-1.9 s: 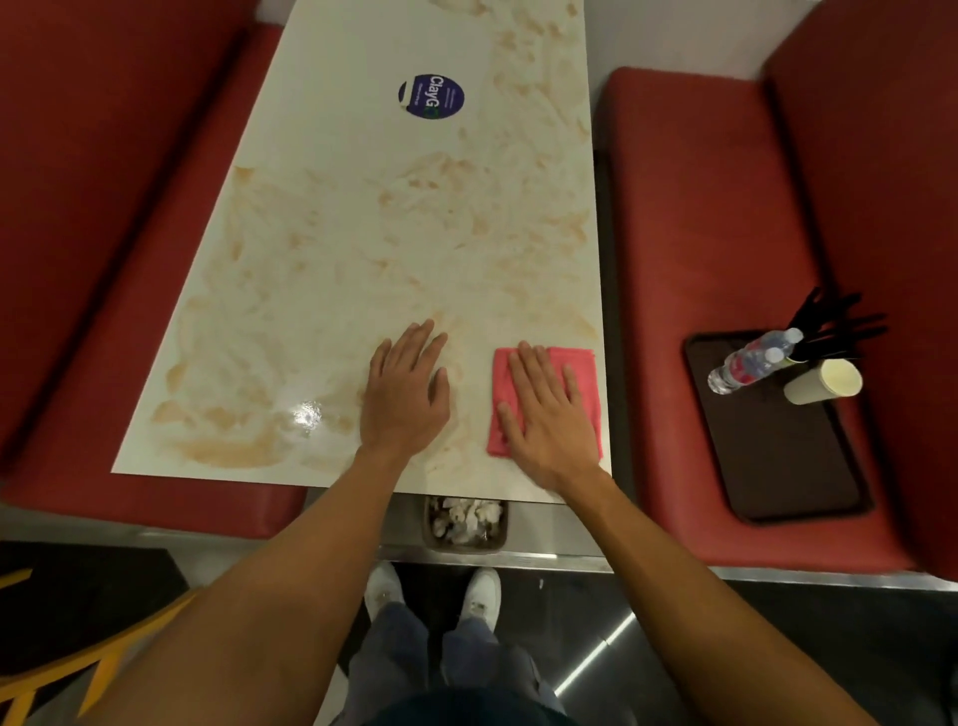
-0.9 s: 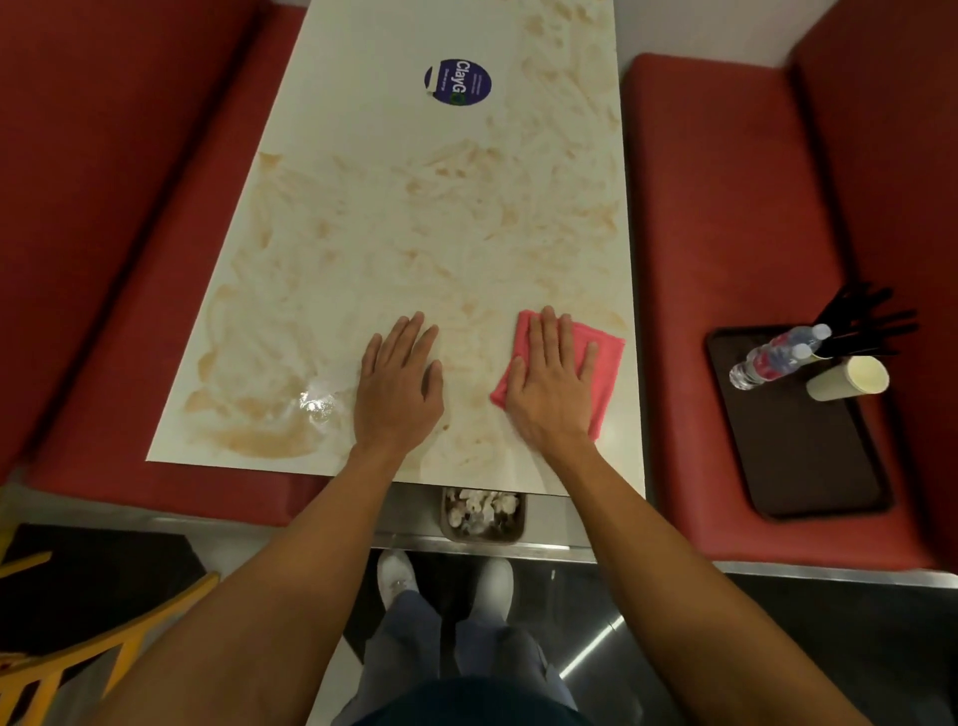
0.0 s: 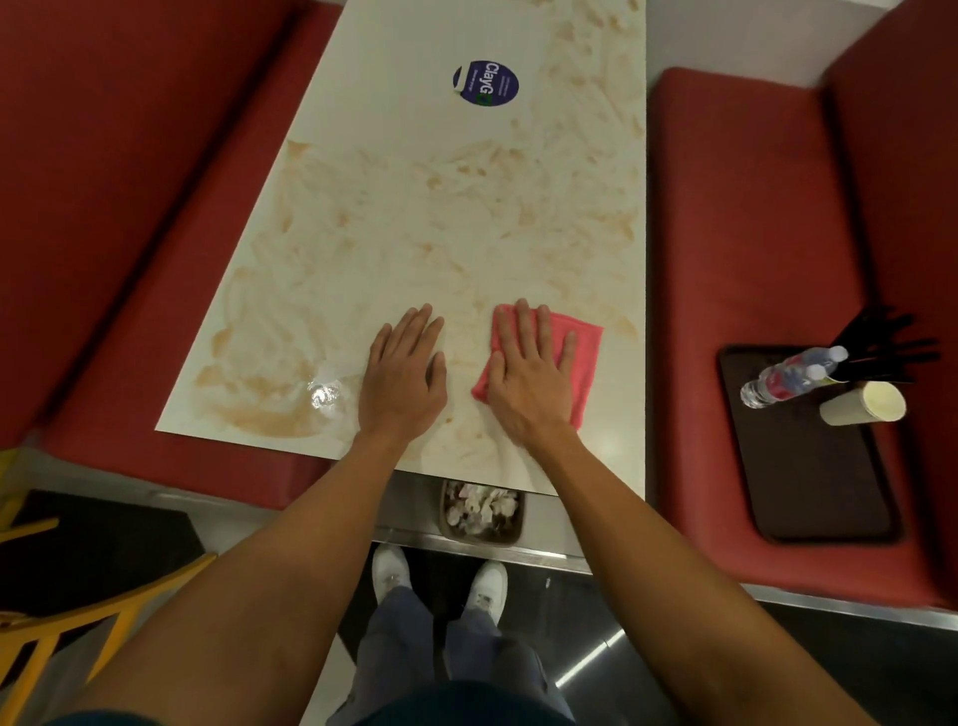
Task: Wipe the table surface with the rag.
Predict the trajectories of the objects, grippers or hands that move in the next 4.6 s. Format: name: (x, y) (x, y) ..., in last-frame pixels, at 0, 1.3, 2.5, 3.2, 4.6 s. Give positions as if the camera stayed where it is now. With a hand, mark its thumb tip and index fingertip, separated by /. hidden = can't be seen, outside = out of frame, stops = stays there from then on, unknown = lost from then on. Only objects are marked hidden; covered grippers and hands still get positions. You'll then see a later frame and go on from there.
pink rag: (539, 367) (541, 417) (513, 426) (533, 404) (512, 366)
left hand: (435, 354)/(434, 318) (431, 354)/(432, 318) (430, 353)/(432, 319) (404, 344)/(408, 310) (405, 341)/(408, 304)
right hand: (501, 351)/(510, 305) (497, 409)/(513, 359) (471, 419)/(485, 371) (491, 377)/(519, 336) (469, 365)/(474, 321)

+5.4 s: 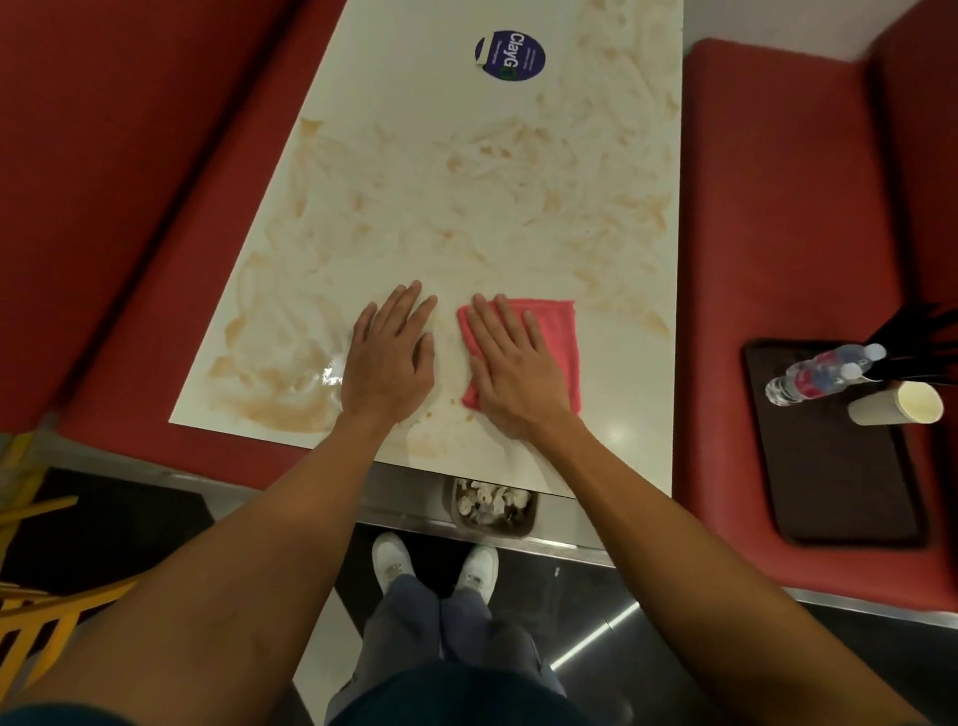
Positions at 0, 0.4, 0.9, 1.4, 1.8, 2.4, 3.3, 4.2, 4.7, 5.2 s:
pink rag: (519, 355) (522, 361) (533, 379) (534, 369) (524, 369) (513, 352) (505, 422) (483, 421) (487, 425) (497, 407)
left hand: (423, 333)/(427, 295) (420, 332)/(419, 292) (415, 333)/(415, 295) (379, 336)/(380, 297) (379, 336)/(379, 296) (379, 338)/(379, 298) (377, 339)/(379, 300) (365, 342)/(369, 304) stops
right hand: (477, 352)/(478, 305) (478, 359)/(482, 310) (489, 385)/(483, 337) (492, 361)/(493, 314) (484, 371)/(476, 325) (465, 336)/(474, 291) (457, 415)/(469, 363) (438, 413)/(449, 362) (443, 419)/(448, 369) (458, 387)/(472, 341)

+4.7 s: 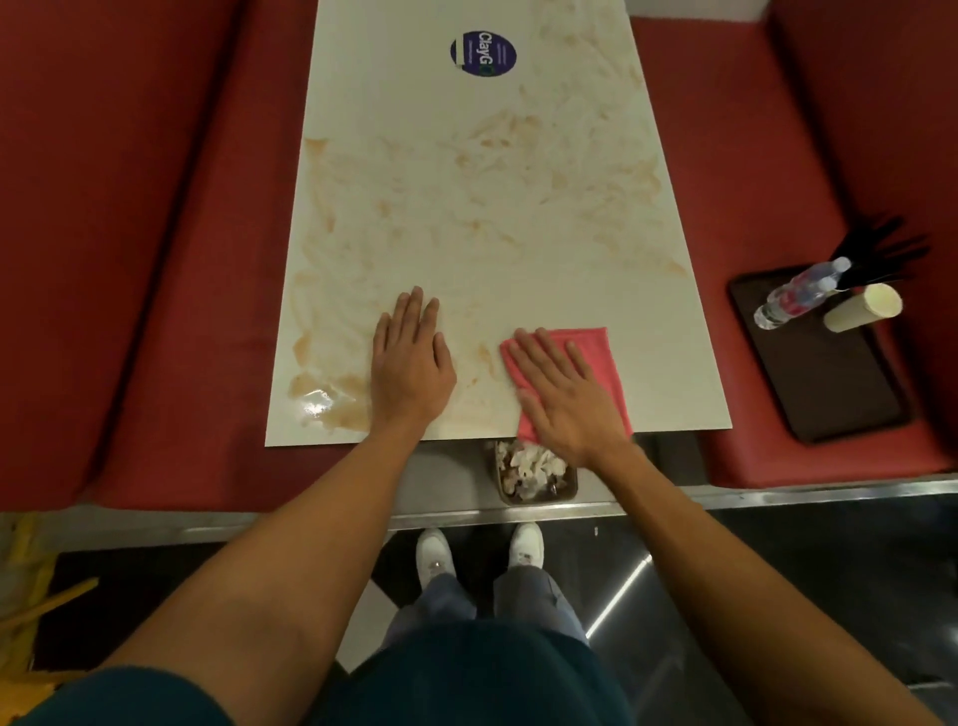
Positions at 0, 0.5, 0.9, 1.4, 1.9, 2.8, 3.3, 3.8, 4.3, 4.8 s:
pink rag: (566, 383) (568, 367) (570, 365) (572, 341) (544, 328) (517, 330) (524, 370) (550, 365) (543, 366) (514, 364)
left hand: (434, 335)/(428, 300) (432, 334)/(426, 301) (434, 335)/(428, 299) (435, 333)/(428, 297) (431, 333)/(422, 297) (397, 338)/(386, 302) stops
right hand: (523, 388)/(517, 342) (529, 357)/(531, 314) (528, 362)/(529, 315) (529, 332)/(536, 287) (501, 314)/(509, 272) (476, 327)/(475, 283) (486, 377)/(477, 331) (509, 367)/(508, 320) (499, 354)/(513, 309) (471, 359)/(477, 312)

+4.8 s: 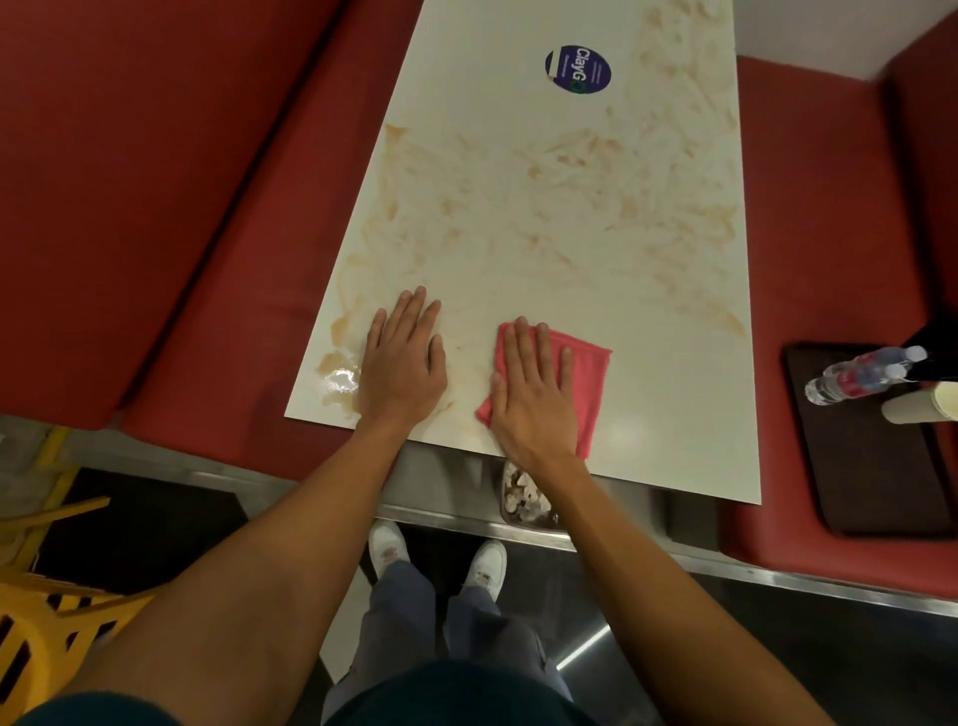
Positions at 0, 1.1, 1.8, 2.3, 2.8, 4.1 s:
pink rag: (545, 388) (561, 356) (535, 360) (547, 356) (528, 341) (519, 377)
left hand: (432, 336)/(429, 298) (426, 334)/(423, 298) (419, 335)/(419, 300) (393, 333)/(390, 295) stops
right hand: (502, 373)/(518, 328) (521, 339)/(533, 296) (495, 360)/(491, 314) (508, 344)/(510, 299) (483, 323)/(495, 280) (481, 384)/(474, 336)

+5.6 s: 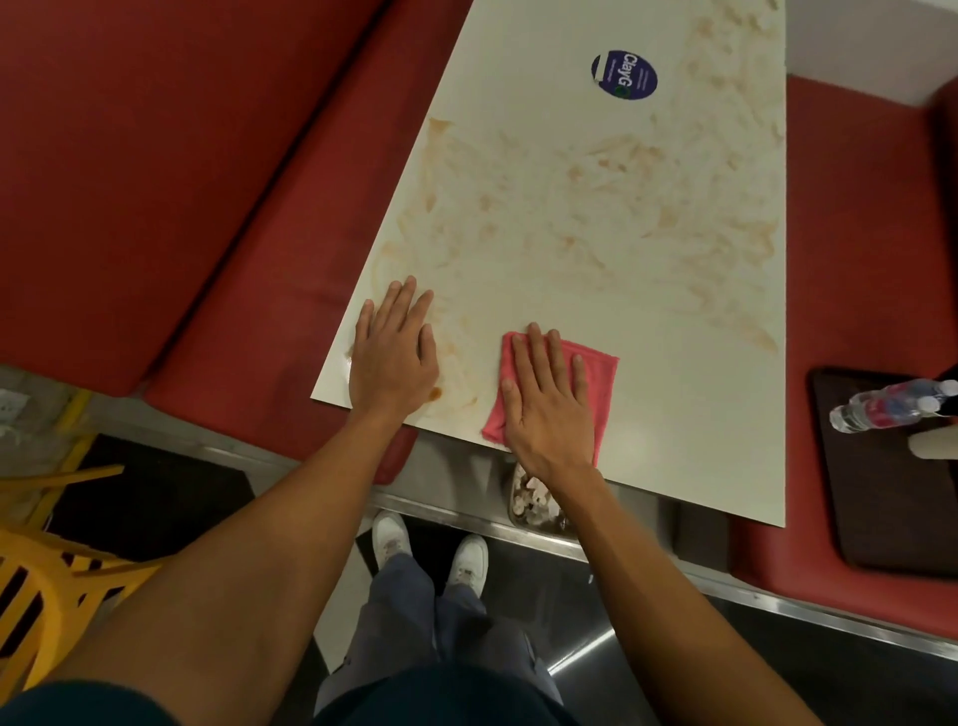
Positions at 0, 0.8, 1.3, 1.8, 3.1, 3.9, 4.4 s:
pink rag: (551, 397) (544, 387) (535, 359) (511, 336) (472, 320) (481, 340) (509, 385)
left hand: (422, 327)/(423, 289) (420, 324)/(422, 288) (414, 324)/(416, 288) (392, 310)/(391, 273) (390, 311)/(393, 275) (386, 319)/(389, 283) (384, 320)/(389, 285)
right hand: (514, 381)/(528, 334) (503, 380)/(512, 332) (499, 339)/(519, 298) (475, 317)/(492, 275) (434, 316)/(436, 272) (442, 338)/(443, 291) (473, 386)/(466, 337)

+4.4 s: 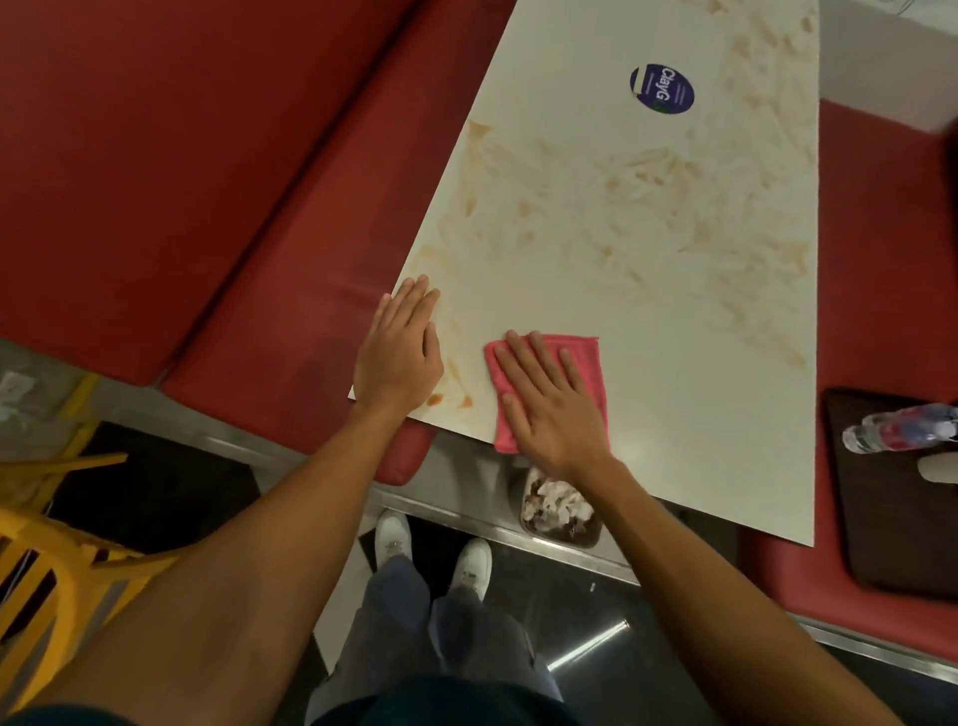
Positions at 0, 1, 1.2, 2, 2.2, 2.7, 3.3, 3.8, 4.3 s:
pink rag: (548, 394) (535, 372) (509, 396) (496, 390) (526, 363) (492, 375) (514, 388) (491, 399) (494, 400)
left hand: (424, 323)/(430, 288) (423, 322)/(430, 288) (424, 322)/(430, 289) (421, 321)/(430, 295) (421, 320)/(428, 294) (419, 321)/(427, 297) (419, 321)/(427, 298) (424, 323)/(435, 303) (526, 365)/(477, 331)
right hand: (511, 393)/(507, 344) (496, 351)/(518, 308) (471, 394)/(472, 345) (458, 385)/(465, 336) (489, 341)/(510, 298) (452, 353)/(477, 311) (475, 383)/(479, 334) (506, 383)/(518, 334) (622, 364)/(631, 330)

